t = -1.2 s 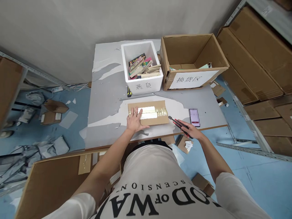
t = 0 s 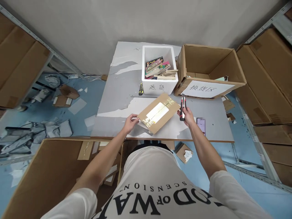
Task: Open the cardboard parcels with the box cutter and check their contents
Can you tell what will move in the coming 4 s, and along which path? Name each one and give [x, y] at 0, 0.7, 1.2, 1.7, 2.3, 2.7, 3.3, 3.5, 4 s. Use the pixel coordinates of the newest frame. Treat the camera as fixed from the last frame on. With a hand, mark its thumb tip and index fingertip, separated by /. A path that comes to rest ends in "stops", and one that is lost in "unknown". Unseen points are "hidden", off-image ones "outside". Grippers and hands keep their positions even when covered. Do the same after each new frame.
red and black box cutter: [183, 108] [174, 99] [177, 135] [176, 133] [177, 104] [177, 106] [180, 123] [181, 123] [184, 125]
left hand: [140, 118]/[138, 117] [148, 133]/[144, 132] [147, 99]/[146, 96] [149, 98]/[149, 98] [137, 118]/[135, 119] [136, 122]/[134, 121] [153, 127]/[147, 109] stops
right hand: [183, 107]/[182, 108] [174, 99]/[175, 100] [178, 134]/[177, 131] [177, 132]/[175, 130] [176, 104]/[176, 104] [176, 105]/[176, 104] [179, 124]/[180, 116] [179, 124]/[180, 115] [183, 127]/[181, 119]

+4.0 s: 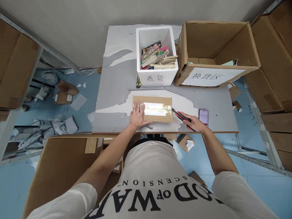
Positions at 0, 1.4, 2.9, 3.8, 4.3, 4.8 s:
red and black box cutter: [184, 119] [180, 117] [173, 125] stops
left hand: [153, 123]/[144, 105] [150, 124]/[148, 113] [152, 129]/[149, 114] [135, 122]/[136, 97] [133, 119]/[135, 96] [151, 119]/[148, 119]
right hand: [183, 121]/[181, 112] [179, 122]/[179, 115] [166, 88]/[171, 81] [160, 119]/[161, 114] [161, 127]/[160, 124] [156, 116]/[157, 118]

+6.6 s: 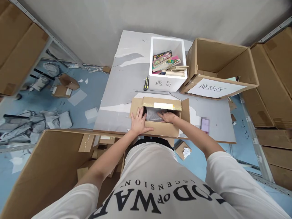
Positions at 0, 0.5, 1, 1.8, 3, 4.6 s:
small taped cardboard parcel: [162, 117] [161, 115] [161, 115] [180, 133] [183, 116] [183, 116]
book with dragon cover: hidden [153, 115] [157, 112] [175, 118] [168, 95] [186, 104]
white foam wrapping sheet: [155, 114] [155, 111] [155, 107] [167, 120] [159, 90] hidden
left hand: [152, 128]/[147, 115] [153, 127]/[147, 112] [153, 127]/[147, 112] [167, 112]/[164, 95] [146, 95]/[147, 91] unknown
right hand: [161, 122]/[157, 114] [164, 112]/[159, 107] [163, 108]/[160, 101] [172, 104]/[170, 102] [177, 105]/[179, 94] [190, 113]/[194, 106]

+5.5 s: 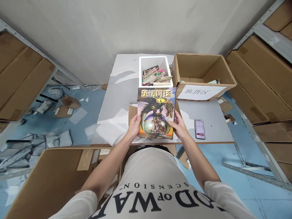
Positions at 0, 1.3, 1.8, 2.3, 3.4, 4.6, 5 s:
book with dragon cover: [156, 113] [156, 114] [157, 108] [161, 110] [157, 104] [175, 114] [167, 103]
left hand: [141, 115]/[146, 115] [157, 133]/[150, 123] [143, 111]/[147, 107] [146, 112]/[151, 112] [141, 114]/[150, 111] [149, 121]/[151, 120] [158, 124]/[167, 124]
right hand: [168, 122]/[170, 108] [146, 144]/[138, 129] [169, 126]/[165, 110] [178, 118]/[176, 108] [180, 83]/[178, 83] [187, 92]/[179, 83] [185, 79]/[183, 78]

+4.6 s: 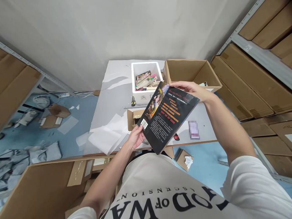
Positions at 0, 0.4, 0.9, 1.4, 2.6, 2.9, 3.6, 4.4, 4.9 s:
book with dragon cover: [168, 117] [160, 107] [160, 116] [163, 125] hidden hidden [144, 80] stops
white foam wrapping sheet: [109, 134] [109, 134] [109, 134] [109, 134] [109, 134] [109, 134] [115, 133] [121, 132] [124, 131]
left hand: [144, 126]/[146, 125] [153, 128]/[161, 127] [141, 136]/[142, 139] [142, 136]/[143, 134] [118, 139]/[121, 137] [116, 146]/[118, 145] unknown
right hand: [177, 96]/[170, 88] [174, 85]/[173, 84] [166, 95]/[170, 99] [170, 105]/[168, 107] unknown

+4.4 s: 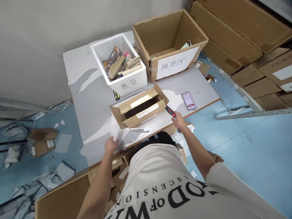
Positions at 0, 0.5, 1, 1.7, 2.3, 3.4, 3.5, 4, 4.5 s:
small taped cardboard parcel: [141, 108] [141, 108] [142, 108] [131, 111] [130, 112] [123, 116] [124, 113] [124, 103] [125, 117]
white foam wrapping sheet: [116, 131] [118, 129] [124, 128] [119, 125] [119, 129] [119, 127] [120, 126] [120, 119] [123, 133]
left hand: [117, 139]/[115, 137] [120, 132]/[113, 126] [136, 128]/[135, 126] [127, 128]/[128, 125] [130, 131]/[127, 127] [127, 129]/[124, 123] [125, 125]/[122, 120] [121, 111]/[116, 112] [127, 126]/[121, 127]

